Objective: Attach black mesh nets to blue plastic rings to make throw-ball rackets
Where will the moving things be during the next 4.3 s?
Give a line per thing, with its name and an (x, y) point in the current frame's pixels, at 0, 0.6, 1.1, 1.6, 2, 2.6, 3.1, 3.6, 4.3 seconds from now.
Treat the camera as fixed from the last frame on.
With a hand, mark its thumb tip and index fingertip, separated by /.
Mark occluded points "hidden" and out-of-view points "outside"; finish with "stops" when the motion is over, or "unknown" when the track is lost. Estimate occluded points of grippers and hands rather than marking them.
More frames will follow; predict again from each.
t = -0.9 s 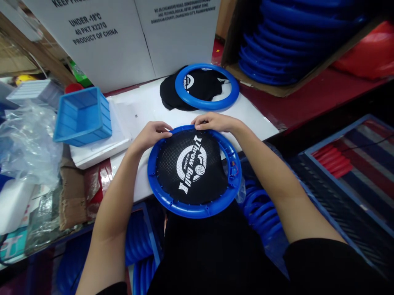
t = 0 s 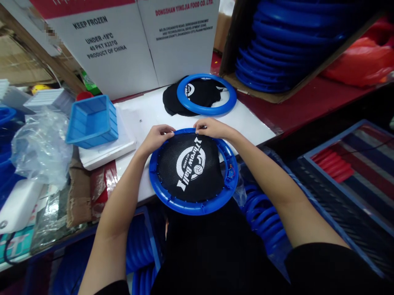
blue ring with black mesh net: (194, 170) (193, 170) (193, 170) (194, 172) (194, 172) (189, 172) (189, 175) (191, 177) (195, 183)
left hand: (174, 135)/(176, 134) (171, 138)/(176, 139) (173, 138)/(176, 140) (181, 138)/(182, 140) (182, 133)/(183, 135) (172, 133)/(173, 138) (181, 147)/(176, 147) (187, 159)/(185, 146) (183, 154)/(180, 154)
right hand: (197, 133)/(197, 135) (196, 133)/(197, 135) (197, 132)/(196, 134) (190, 140)/(183, 139) (189, 130)/(187, 133) (198, 147)/(197, 147) (209, 154)/(207, 155) (200, 153)/(201, 147) (209, 147)/(210, 150)

